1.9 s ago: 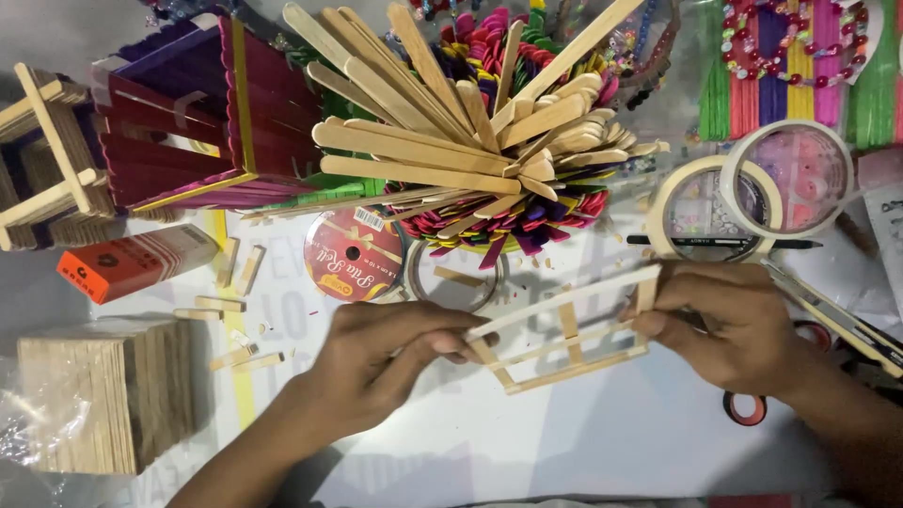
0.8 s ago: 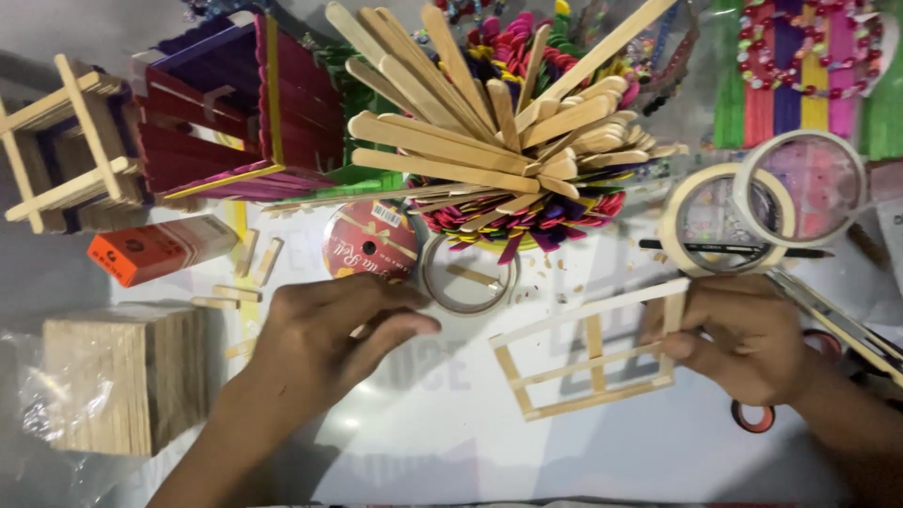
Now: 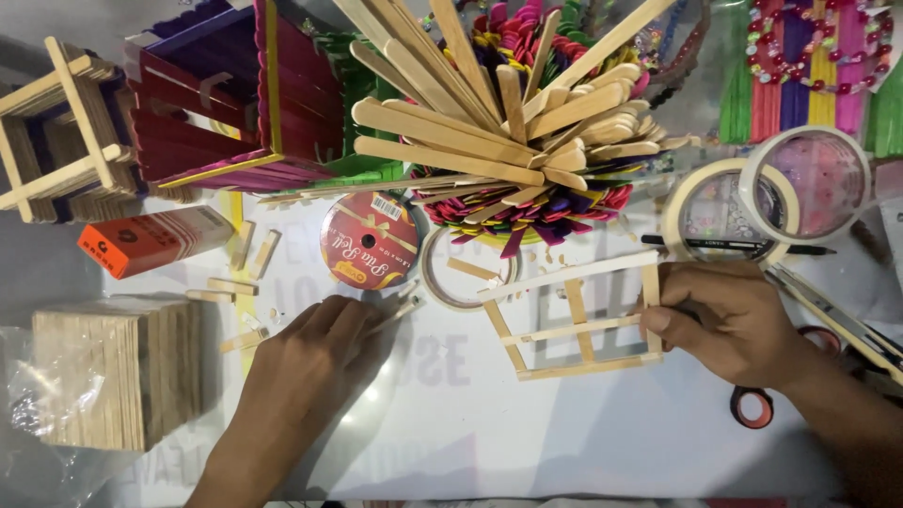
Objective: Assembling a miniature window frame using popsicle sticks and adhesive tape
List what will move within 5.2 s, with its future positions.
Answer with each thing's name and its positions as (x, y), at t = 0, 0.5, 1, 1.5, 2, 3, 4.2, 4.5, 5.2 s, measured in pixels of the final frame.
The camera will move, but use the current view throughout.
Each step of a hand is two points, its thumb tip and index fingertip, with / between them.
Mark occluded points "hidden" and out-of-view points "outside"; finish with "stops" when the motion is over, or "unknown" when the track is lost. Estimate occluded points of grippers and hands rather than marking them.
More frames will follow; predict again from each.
popsicle stick window frame: (580, 323) (577, 322) (567, 328) (602, 330) (573, 361) (599, 296) (622, 301) (623, 300) (610, 304)
white tape roll: (804, 185) (804, 185) (804, 185) (804, 185) (815, 186) (830, 295) hidden hidden hidden
thin cut wooden stick: (392, 317) (430, 353) (555, 360) hidden hidden hidden (436, 346) stops
left hand: (384, 329)/(362, 333) (412, 359)/(412, 340) (538, 381)/(535, 358) (493, 408)/(494, 340) (527, 372)/(535, 362) (532, 342)/(564, 279) (593, 346)/(616, 305) (594, 345)/(619, 311) (599, 354)/(598, 335)
right hand: (643, 310)/(652, 330) (644, 305)/(648, 329) (628, 307)/(615, 337) (671, 311)/(647, 309) (769, 235)/(797, 197) (849, 364)/(817, 345) (638, 335)/(663, 334) (631, 332)/(658, 333) (623, 332)/(652, 343)

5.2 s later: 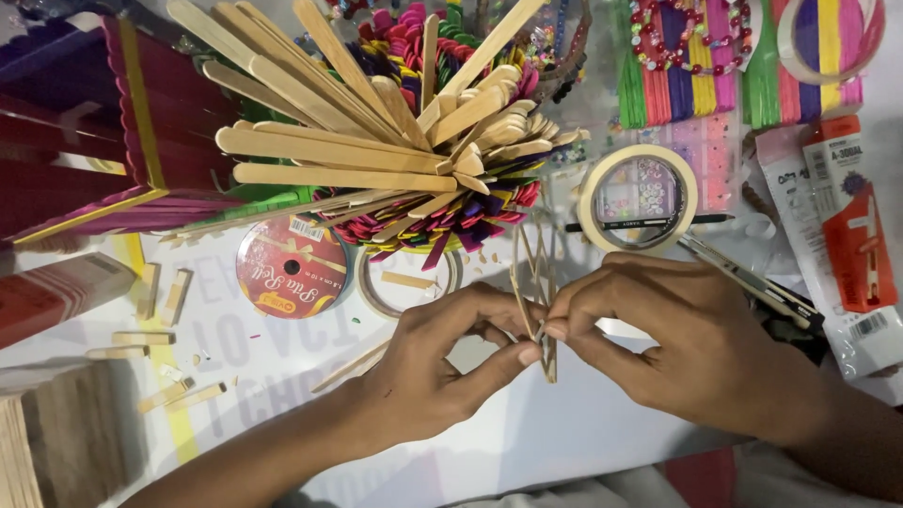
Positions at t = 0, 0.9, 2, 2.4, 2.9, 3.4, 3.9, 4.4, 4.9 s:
popsicle stick window frame: (538, 299) (538, 299) (549, 280) (557, 274) (551, 302) (548, 314) (560, 327) (560, 330) (565, 341)
white tape roll: hidden hidden hidden (600, 301) (638, 336) (751, 281) (743, 261) (746, 263) (735, 266)
left hand: (533, 350)/(531, 331) (527, 351)/(532, 331) (533, 351)/(542, 320) (521, 344)/(524, 329) (485, 360)/(481, 356) (474, 372)/(461, 372) (474, 377)/(460, 378) (474, 385)/(473, 374) (474, 385)/(469, 373)
right hand: (553, 325)/(579, 332) (564, 344)/(577, 333) (548, 328)/(578, 326) (547, 336)/(553, 331) (567, 396)/(577, 351) (681, 360)/(659, 327) (696, 329)/(659, 297) (665, 315)/(667, 294) (687, 307)/(686, 308)

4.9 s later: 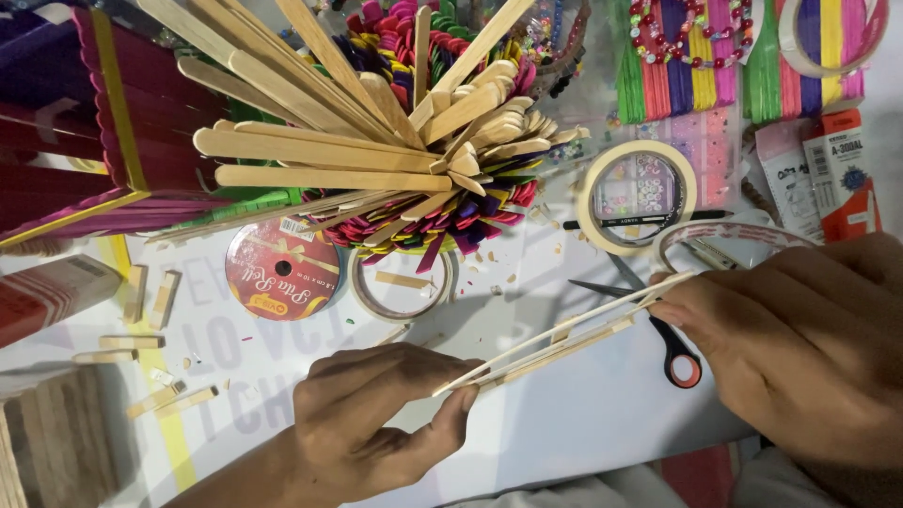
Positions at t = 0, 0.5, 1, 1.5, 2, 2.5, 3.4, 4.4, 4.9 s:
popsicle stick window frame: (560, 337) (567, 350) (566, 354) (522, 350) (531, 350) (539, 342) (546, 370) (539, 403) (528, 406)
white tape roll: (736, 260) (735, 260) (719, 259) (627, 318) (629, 317) (662, 309) hidden (635, 322) (633, 316)
left hand: (467, 383)/(463, 371) (465, 386)/(461, 378) (469, 400)/(467, 378) (494, 365)/(503, 365) (463, 375)/(467, 391) (422, 369)/(454, 319) (571, 386)/(584, 323) (556, 392)/(569, 347) (542, 398)/(526, 357)
right hand: (684, 302)/(683, 302) (716, 294)/(658, 296) (683, 305)/(678, 333) (606, 353)/(619, 337) (626, 348)/(627, 335) (641, 335)/(630, 325) (583, 377)/(582, 370) (589, 378)/(590, 384) (630, 439)/(579, 387)

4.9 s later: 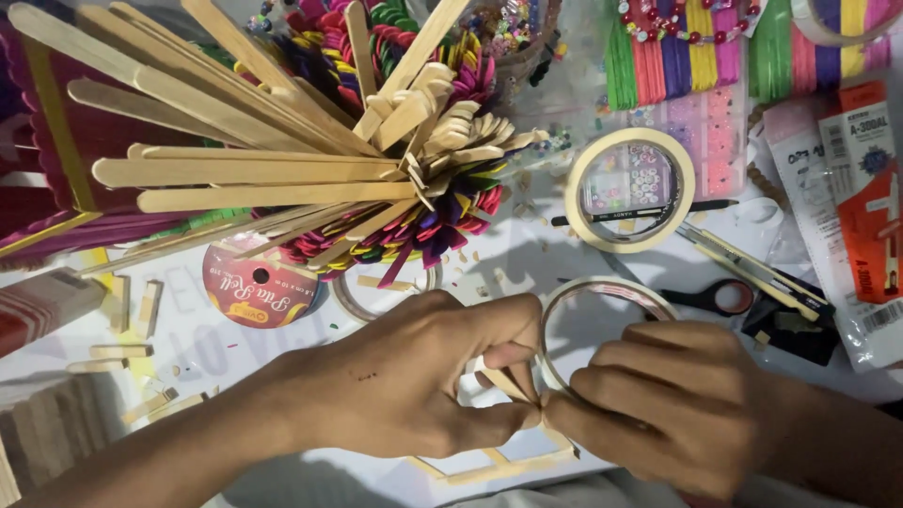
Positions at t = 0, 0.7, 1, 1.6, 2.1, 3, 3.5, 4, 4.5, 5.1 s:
popsicle stick window frame: (501, 428) (526, 425) (523, 392) (519, 361) (512, 343) (518, 332) (519, 336) (508, 332) (484, 365) (494, 373)
white tape roll: (607, 339) (751, 168) (694, 160) (673, 164) stops
left hand: (520, 415)/(500, 374) (530, 424)/(535, 390) (524, 390)/(514, 344) (521, 363)/(517, 309) (515, 329)/(522, 302) (521, 340)/(513, 284) (522, 334)/(508, 289) (503, 309)/(495, 300) (476, 310)/(490, 330) (459, 263)/(540, 313)
right hand: (600, 473)/(558, 406) (707, 249)/(715, 157) (639, 213)/(640, 185) (549, 332)/(556, 321) (535, 319)/(532, 300) (545, 305)/(549, 291) (539, 312)/(530, 275) (537, 299)/(532, 291) (511, 346)/(516, 334) (531, 366)/(527, 353)

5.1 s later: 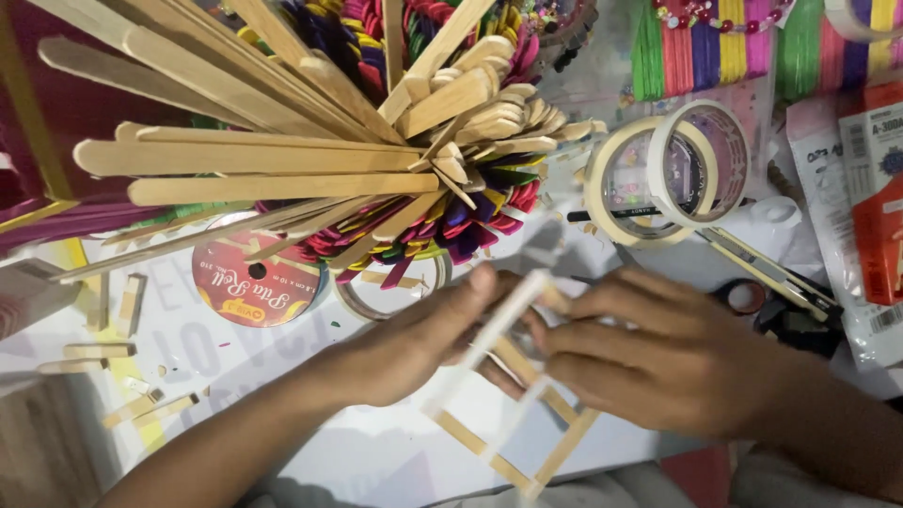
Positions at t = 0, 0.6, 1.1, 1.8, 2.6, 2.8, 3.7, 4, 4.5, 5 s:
popsicle stick window frame: (516, 384) (545, 312) (547, 332) (539, 319) (575, 319) (571, 323) (569, 284) (569, 305) (562, 331) (601, 315)
left hand: (484, 268)/(558, 317) (537, 331)/(541, 304) (545, 357)/(538, 335) (528, 336)/(527, 340) (540, 337)/(513, 350) (539, 338)/(520, 358) (517, 317)/(520, 285) (540, 340)/(553, 311) (534, 354)/(532, 337) (508, 352)/(518, 331)
right hand: (557, 377)/(551, 362) (555, 309)/(567, 296) (576, 327)/(560, 323) (572, 325)/(575, 303) (580, 331)/(582, 263) (580, 340)/(571, 254) (607, 306)/(611, 293) (561, 328)/(571, 318) (586, 347)/(580, 322) (654, 320)/(657, 294)

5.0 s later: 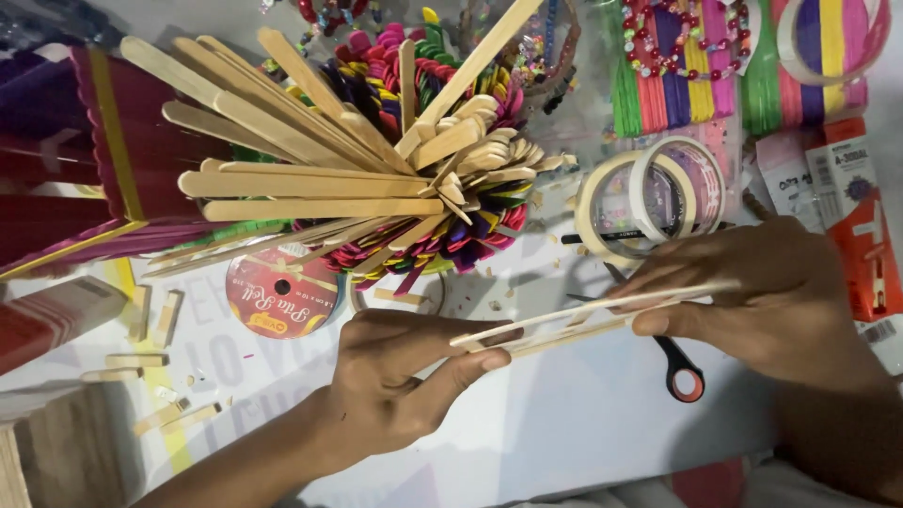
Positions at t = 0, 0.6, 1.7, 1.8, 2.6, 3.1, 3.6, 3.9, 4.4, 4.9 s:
popsicle stick window frame: (578, 322) (563, 308) (494, 393) (494, 395) (495, 397) (504, 392) (506, 390) (510, 387) stops
left hand: (497, 353)/(505, 335) (462, 355)/(496, 321) (437, 340)/(507, 338) (492, 358)/(514, 339) (507, 372)/(508, 343) (509, 383)/(511, 360) (508, 389)/(506, 366) (510, 393)/(506, 371) (509, 388)/(504, 372) (504, 385)/(505, 372)
right hand: (628, 328)/(629, 304) (639, 287)/(624, 254) (522, 347)/(524, 321) (516, 354)/(519, 324) (513, 358)/(518, 331) (522, 366)/(524, 353) (512, 368)/(519, 360) (520, 379)/(531, 358) (520, 382)/(525, 361) (529, 380)/(524, 364)

